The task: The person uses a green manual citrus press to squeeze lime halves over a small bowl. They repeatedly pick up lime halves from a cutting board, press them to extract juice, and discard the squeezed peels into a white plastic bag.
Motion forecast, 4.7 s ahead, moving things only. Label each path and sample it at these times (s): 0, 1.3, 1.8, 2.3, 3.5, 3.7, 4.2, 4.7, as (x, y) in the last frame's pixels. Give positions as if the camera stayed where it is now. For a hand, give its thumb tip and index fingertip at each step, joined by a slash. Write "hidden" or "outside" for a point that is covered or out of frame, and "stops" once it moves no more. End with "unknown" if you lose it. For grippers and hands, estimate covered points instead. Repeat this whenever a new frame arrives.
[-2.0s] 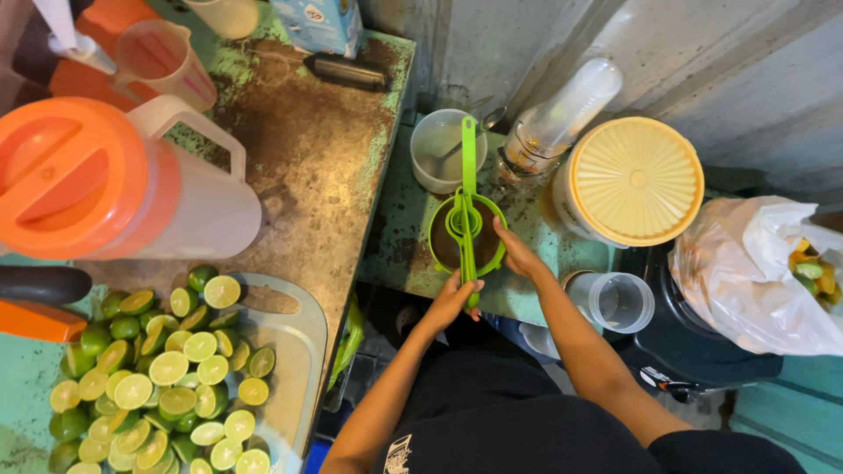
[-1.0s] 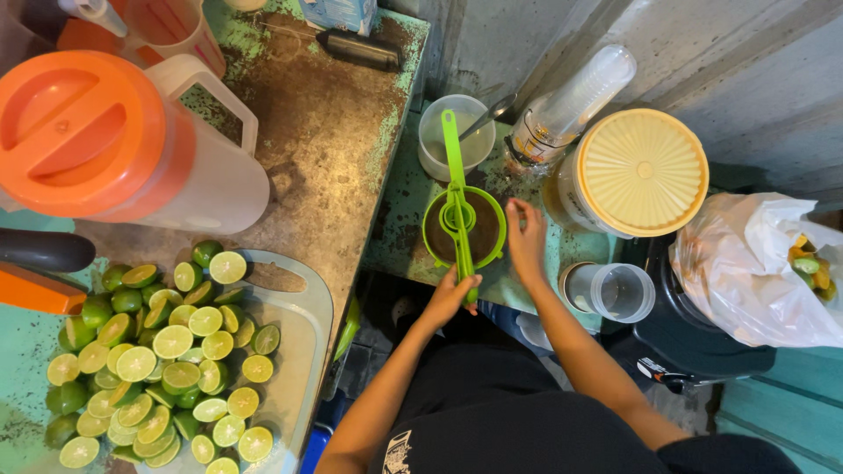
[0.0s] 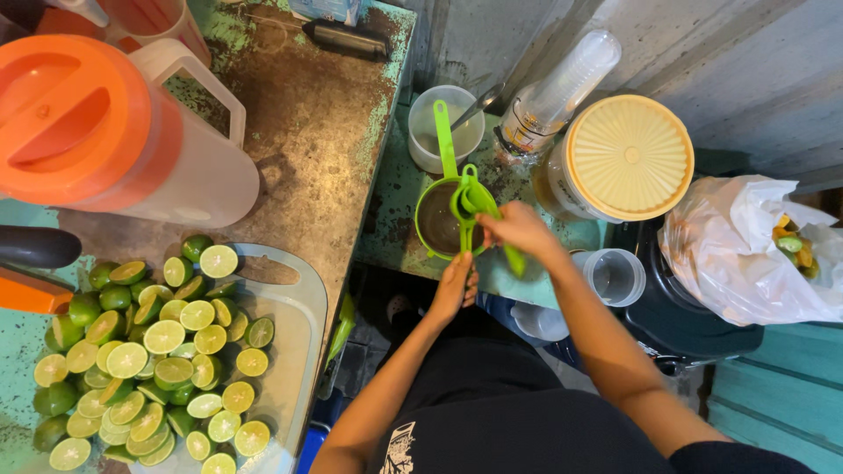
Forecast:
green citrus press: (469, 211) (466, 188) (473, 189) (463, 188) (473, 187) (484, 189) (456, 193) (469, 225)
lime half: hidden (475, 202) (471, 204) (453, 197) (806, 246) hidden hidden hidden
left hand: (466, 255)/(470, 268) (469, 249)/(473, 266) (472, 252)/(474, 269) (466, 250)/(470, 267) (465, 253)/(470, 269) (477, 252)/(481, 267) (456, 250)/(461, 266) (436, 252)/(468, 269)
right hand: (477, 218)/(488, 239) (491, 206)/(480, 200) (484, 206)/(485, 197) (466, 205)/(465, 196) (805, 244)/(806, 233) (735, 229)/(737, 231) (546, 224)/(544, 209) (492, 231)/(469, 227)

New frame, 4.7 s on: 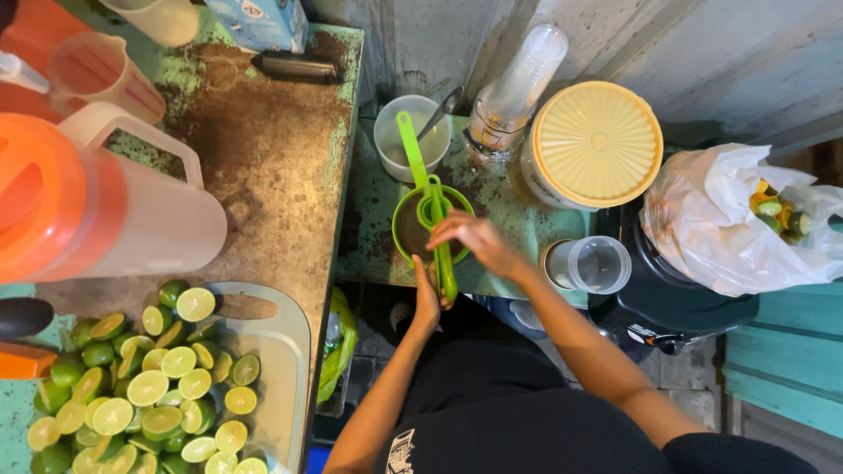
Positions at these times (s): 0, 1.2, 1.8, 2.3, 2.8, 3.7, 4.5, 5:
green citrus press: (439, 229) (455, 221) stops
white plastic bag of peels: (738, 220) (738, 220) (735, 222) (789, 223) (830, 386) (557, 296) (542, 317) (550, 306)
left hand: (413, 259)/(448, 271) (435, 281)/(425, 301) (748, 186)/(743, 149) (738, 129)/(740, 142) (761, 239)/(761, 258) (599, 272)/(596, 270) (562, 335)/(561, 331) (561, 280)/(570, 275)
right hand: (457, 234)/(434, 234) (488, 241)/(492, 229) (788, 233)/(837, 243) outside unknown

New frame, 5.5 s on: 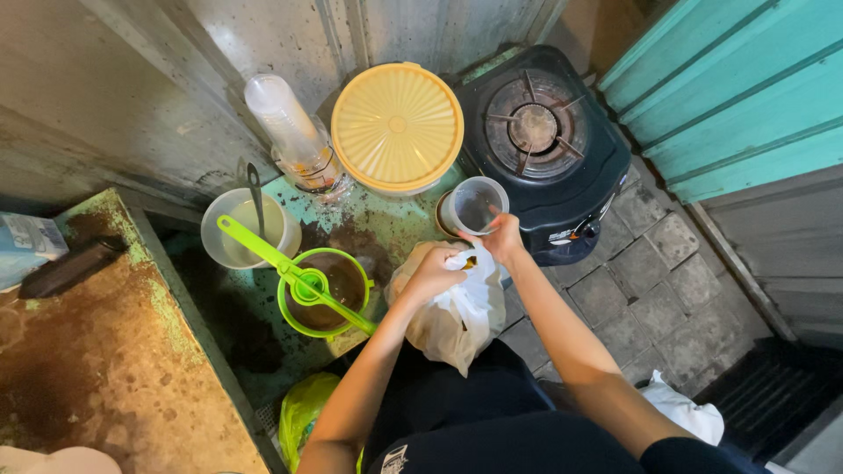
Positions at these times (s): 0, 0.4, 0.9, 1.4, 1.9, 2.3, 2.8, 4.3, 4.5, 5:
green citrus press: (321, 296) (321, 296) (321, 296) (321, 296) (321, 296) (321, 296) (321, 296) (321, 296) (308, 307) (299, 300)
white plastic bag of peels: (448, 303) (445, 306) (444, 304) (442, 295) (443, 283) (441, 288) (466, 306) (419, 249) stops
tall clear plastic container: (473, 208) (464, 202) (471, 204) (522, 163) (411, 94) (399, 86) stops
left hand: (463, 276)/(469, 267) (470, 284)/(477, 276) (474, 285)/(480, 276) (473, 264)/(476, 253) (457, 236)/(455, 232) (468, 250)/(468, 241) (507, 294)/(507, 286) (311, 311)/(301, 309) (317, 350)/(315, 347) (367, 312)/(364, 310)
right hand: (493, 222)/(486, 205) (476, 213)/(473, 209) (491, 221)/(485, 198) (558, 178)/(529, 155) (438, 96)/(424, 91) (478, 176)/(482, 140) (528, 306)/(519, 288) (361, 283)/(361, 277) (325, 327)/(334, 301) (304, 320)/(302, 302)

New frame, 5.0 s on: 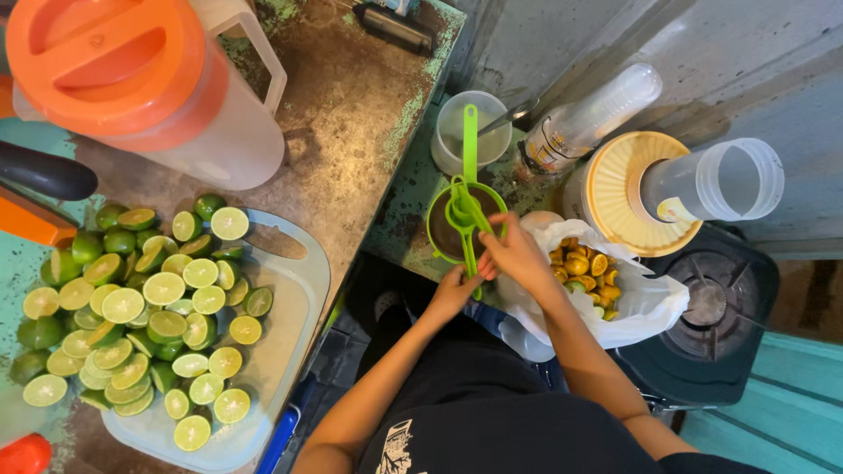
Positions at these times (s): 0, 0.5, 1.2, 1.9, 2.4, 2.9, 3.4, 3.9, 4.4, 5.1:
green citrus press: (468, 217) (485, 195) (470, 185) (482, 188) (485, 191) (485, 195) (482, 203) (496, 220) (497, 224) (492, 229)
lime half: (229, 222) (229, 222) (241, 235) (479, 202) (478, 204) (479, 208) (479, 210) hidden hidden hidden
left hand: (479, 275)/(474, 271) (458, 248)/(465, 257) (463, 255)/(461, 246) (464, 245)/(473, 251) (465, 247)/(473, 253) (468, 251)/(475, 258) (465, 251)/(472, 258) (470, 257)/(466, 255) (511, 277)/(481, 263) (515, 279)/(511, 284)
right hand: (483, 235)/(489, 223) (536, 110)/(532, 104) (250, 254)/(218, 226) (474, 218)/(488, 194) (482, 217)/(490, 202) (481, 216)/(486, 205) (558, 132)/(513, 144) (506, 223)/(474, 244) (509, 234)/(475, 238) (494, 249)/(483, 246)

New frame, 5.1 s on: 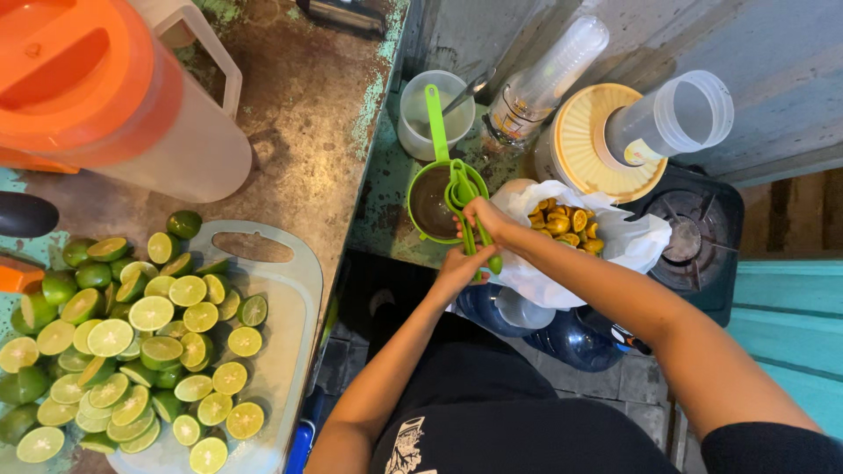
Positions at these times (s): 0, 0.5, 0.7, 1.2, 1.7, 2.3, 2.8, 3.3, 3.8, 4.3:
green citrus press: (465, 205) (463, 210) (464, 211) (459, 206) (460, 183) (460, 186) (453, 178) (443, 173) (462, 178) (462, 179)
lime half: hidden hidden hidden hidden (456, 197) (534, 205) hidden hidden hidden hidden
lime half: (253, 309) (253, 309) (253, 309) (253, 309) (253, 309) (253, 309) (253, 309) (251, 308) (475, 195) (469, 196)
left hand: (495, 248)/(491, 255) (490, 255)/(486, 260) (492, 256)/(486, 261) (451, 234)/(461, 261) (445, 235)/(455, 265) (445, 232)/(454, 262) (439, 228)/(450, 235) (432, 222)/(443, 250) (445, 228)/(454, 258) (446, 228)/(455, 259)
right hand: (470, 224)/(458, 223) (466, 227)/(464, 228) (465, 227)/(467, 231) (459, 214)/(465, 228) (463, 203)/(456, 190) (543, 207)/(534, 203) (387, 256)/(374, 243) (262, 327)/(248, 303) (471, 202)/(477, 181) (469, 197)/(469, 183)

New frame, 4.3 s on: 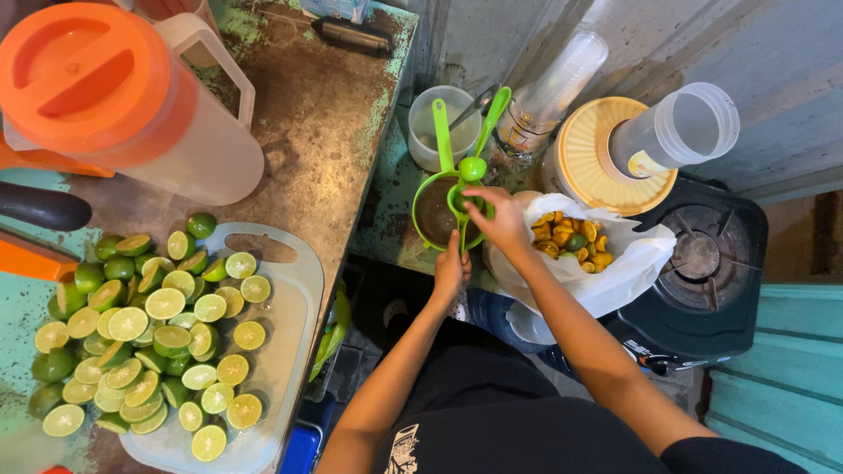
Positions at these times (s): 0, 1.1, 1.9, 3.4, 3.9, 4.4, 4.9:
green citrus press: (468, 186) (473, 205) (472, 217) (468, 189) (477, 191) (456, 185) (468, 184)
lime half: (472, 201) hidden hidden (472, 200) (602, 240) hidden hidden
lime half: (256, 288) (256, 288) (256, 288) (256, 288) (256, 288) (256, 288) (410, 220)
left hand: (451, 233)/(460, 263) (454, 236)/(468, 268) (448, 236)/(480, 264) (442, 235)/(458, 266) (453, 235)/(467, 267) (440, 231)/(452, 261) (446, 237)/(455, 269)
right hand: (471, 202)/(471, 188) (485, 221)/(458, 226) (468, 233)/(472, 244) (479, 204)/(473, 202) (593, 237)/(598, 230) (293, 311)/(257, 287) (400, 228)/(416, 211)

